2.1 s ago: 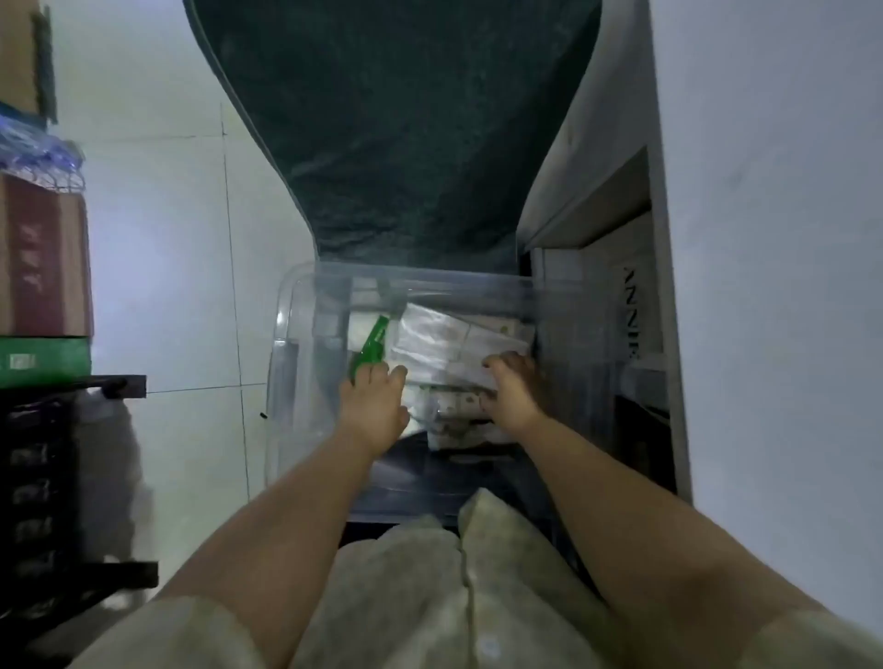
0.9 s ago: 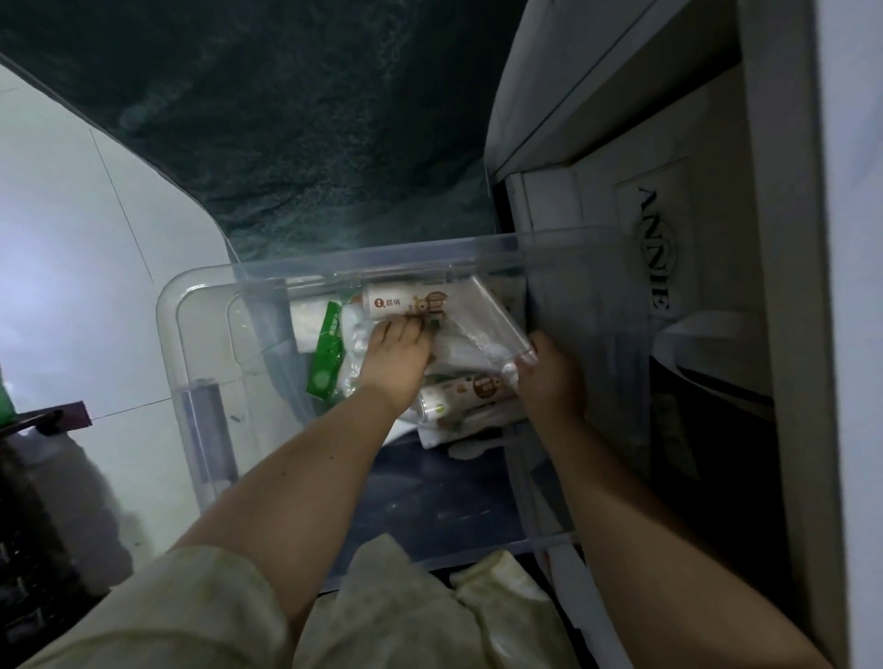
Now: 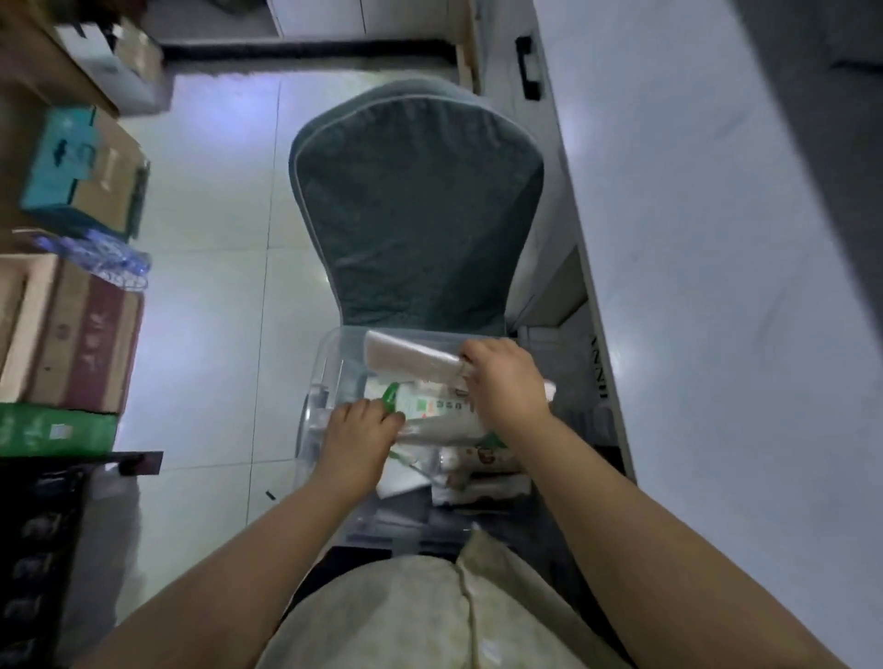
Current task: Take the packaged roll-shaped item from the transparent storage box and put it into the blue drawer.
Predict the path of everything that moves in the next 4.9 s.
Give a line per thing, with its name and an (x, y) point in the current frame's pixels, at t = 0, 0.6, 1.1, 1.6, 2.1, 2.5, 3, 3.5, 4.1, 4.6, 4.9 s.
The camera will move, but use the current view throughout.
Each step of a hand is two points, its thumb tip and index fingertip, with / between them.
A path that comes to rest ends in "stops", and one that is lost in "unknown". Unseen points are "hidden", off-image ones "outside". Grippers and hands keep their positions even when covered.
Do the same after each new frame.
rolled bundle of clear plastic bags: (448, 364) (472, 608) outside hidden hidden hidden hidden hidden hidden hidden hidden
left hand: (369, 469)/(387, 438) (407, 614)/(421, 615) outside unknown
right hand: (479, 373)/(465, 359) (506, 606)/(506, 580) outside unknown

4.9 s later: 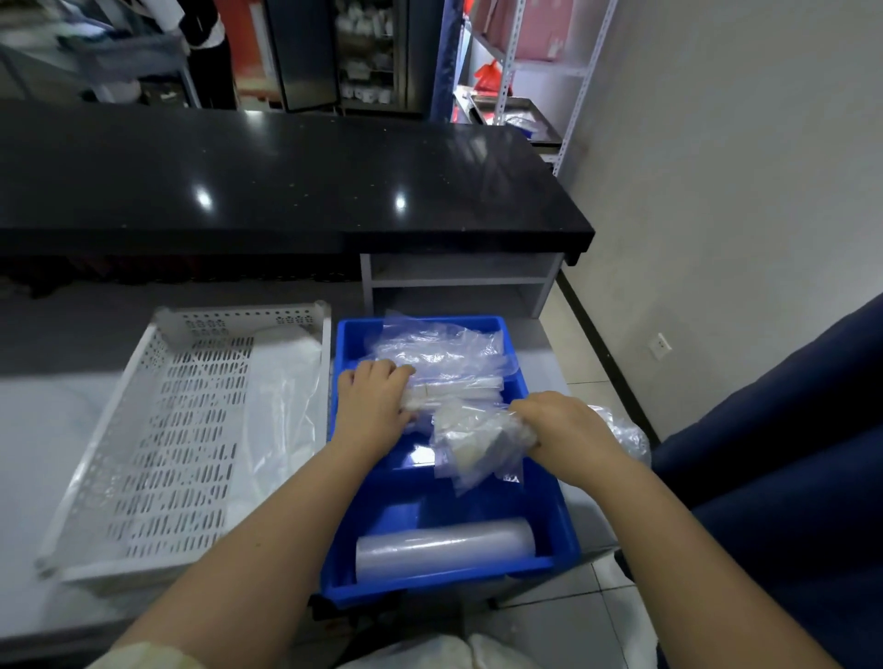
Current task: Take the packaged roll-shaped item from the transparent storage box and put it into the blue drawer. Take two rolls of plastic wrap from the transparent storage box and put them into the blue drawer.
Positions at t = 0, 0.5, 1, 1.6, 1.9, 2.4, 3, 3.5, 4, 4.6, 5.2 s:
crumpled clear plastic bags: (521, 437) (436, 428) (441, 428) (438, 430) (435, 431) (436, 430) (451, 431) stops
left hand: (416, 411)/(410, 370) (405, 429)/(403, 397) (407, 440)/(414, 406) (416, 443)/(412, 436) (422, 463)/(421, 453) (417, 445)/(412, 436) (282, 450)/(271, 424) outside outside outside outside
right hand: (533, 439)/(525, 435) (426, 442)/(422, 431) (467, 438)/(460, 405) (469, 431)/(458, 417) (475, 445)/(468, 440) (468, 439)/(459, 423) (323, 440)/(304, 419) outside outside outside outside

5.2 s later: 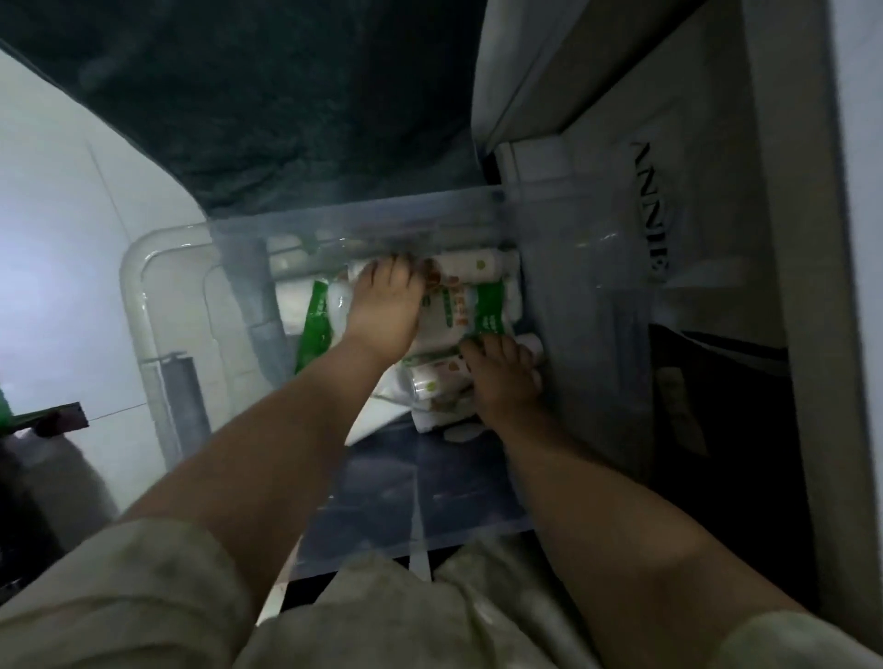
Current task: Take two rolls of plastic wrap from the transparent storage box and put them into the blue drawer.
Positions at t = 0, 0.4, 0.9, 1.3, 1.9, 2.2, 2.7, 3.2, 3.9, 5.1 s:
white printed plastic wrap roll: (430, 269) (424, 284) (321, 305) (380, 517) hidden outside outside outside outside outside
white printed plastic wrap roll: (472, 370) (469, 379) (458, 407) (524, 597) outside outside outside outside outside outside
left hand: (400, 315)/(409, 271) (408, 305)/(410, 271) (314, 363)/(293, 277) (354, 599)/(373, 502) unknown
right hand: (477, 380)/(464, 350) (469, 399)/(467, 372) (493, 458)/(453, 407) outside/(520, 624) outside outside outside outside outside outside

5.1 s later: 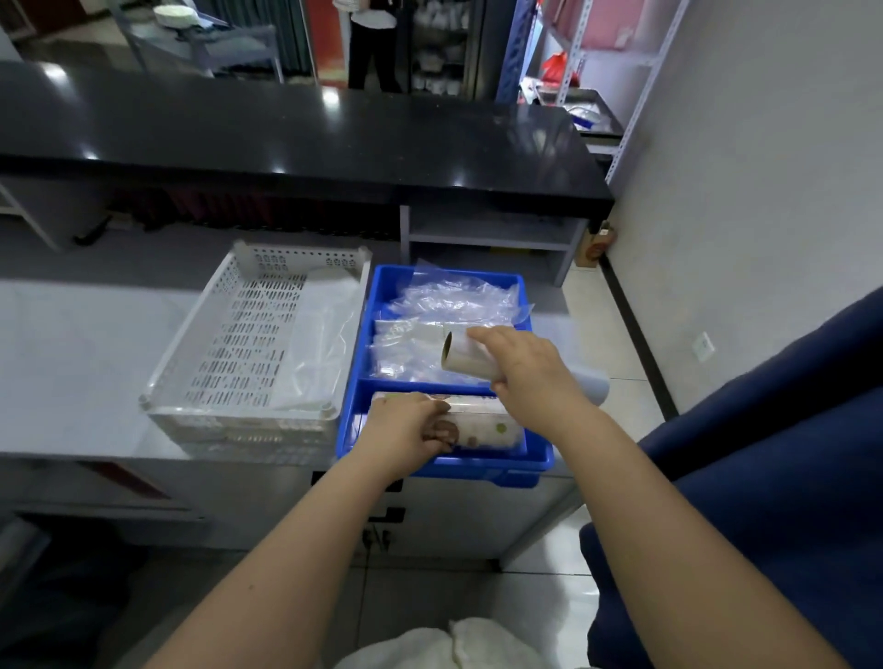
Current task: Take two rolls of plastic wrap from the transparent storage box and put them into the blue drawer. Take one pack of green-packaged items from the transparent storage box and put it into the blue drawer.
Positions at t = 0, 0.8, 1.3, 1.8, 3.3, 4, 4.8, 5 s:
white printed plastic wrap roll: (444, 430) (398, 437) stops
clear cling film roll: (524, 366) (430, 424) stops
green pack of disposable gloves: outside outside outside outside outside outside (18, 436) (173, 456)
left hand: (451, 442)/(449, 399) (226, 422)/(225, 391) outside outside outside outside outside (112, 453)/(122, 412)
right hand: (497, 376)/(472, 324) (285, 402)/(260, 361) outside outside outside outside outside (151, 461)/(141, 427)

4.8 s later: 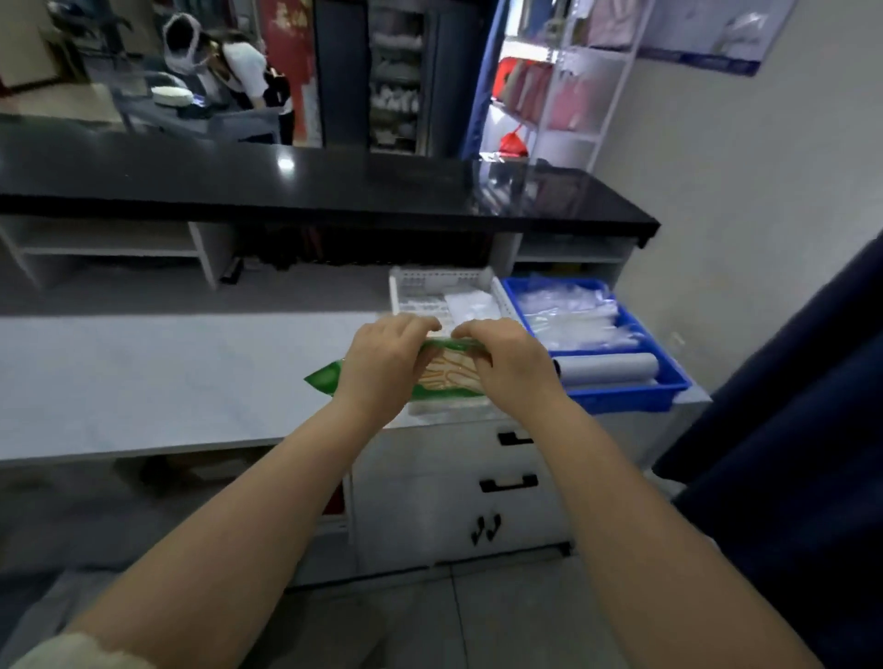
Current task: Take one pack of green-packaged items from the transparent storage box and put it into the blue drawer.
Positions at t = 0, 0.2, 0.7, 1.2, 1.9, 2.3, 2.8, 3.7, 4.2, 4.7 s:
green pack of disposable gloves: (439, 370) (539, 371) (589, 302) (562, 254) (543, 257) (541, 259) (564, 281) (556, 289) (552, 294) (541, 290)
loose clear plastic gloves: (563, 299) (563, 299) (563, 299) (563, 299) (546, 312) (556, 302) (608, 294) (598, 296) (588, 301) (555, 309)
left hand: (430, 348)/(426, 329) (540, 358)/(537, 334) (589, 289)/(593, 275) (565, 239)/(564, 227) (553, 239)/(554, 227) (551, 239)/(551, 228) (579, 262)/(578, 251) (570, 264)/(562, 257) (563, 271)/(559, 254) (556, 305)/(556, 301)
right hand: (481, 351)/(458, 334) (588, 348)/(567, 335) (637, 286)/(626, 270) (616, 263)/(616, 255) (553, 308)/(543, 307) (572, 299)/(561, 296) (619, 300)/(615, 290) (618, 298)/(610, 291) (609, 301)/(601, 292) (559, 302)/(551, 300)

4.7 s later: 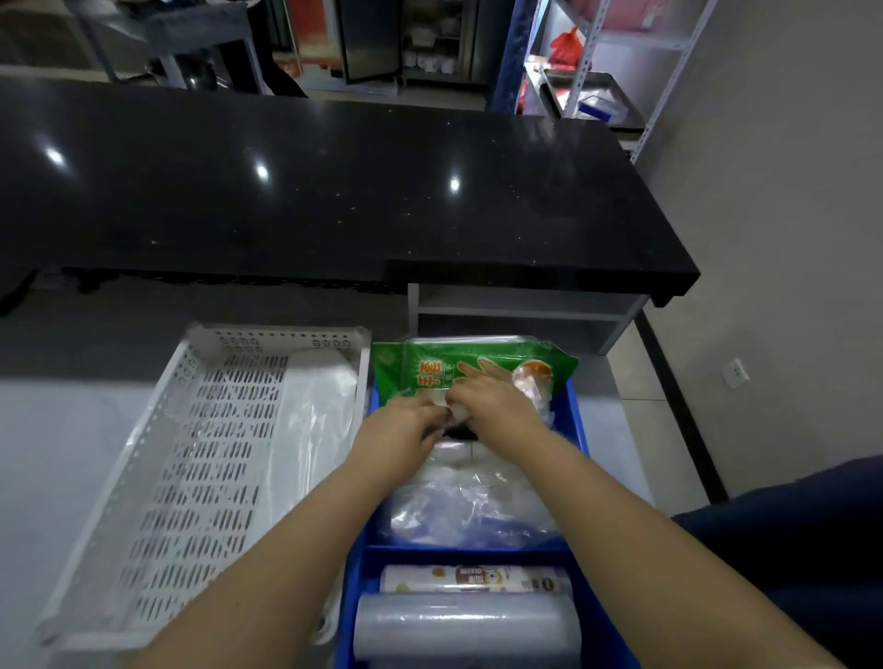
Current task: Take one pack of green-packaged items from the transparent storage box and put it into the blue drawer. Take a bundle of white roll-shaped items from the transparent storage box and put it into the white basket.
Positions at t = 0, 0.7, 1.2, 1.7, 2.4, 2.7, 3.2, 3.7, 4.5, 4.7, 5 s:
left hand: (444, 430)/(452, 416) (447, 433)/(449, 427) (312, 468)/(309, 445) outside outside outside outside outside outside outside outside
right hand: (464, 410)/(451, 405) (528, 426)/(508, 424) (385, 439)/(358, 425) outside outside outside outside outside outside outside outside

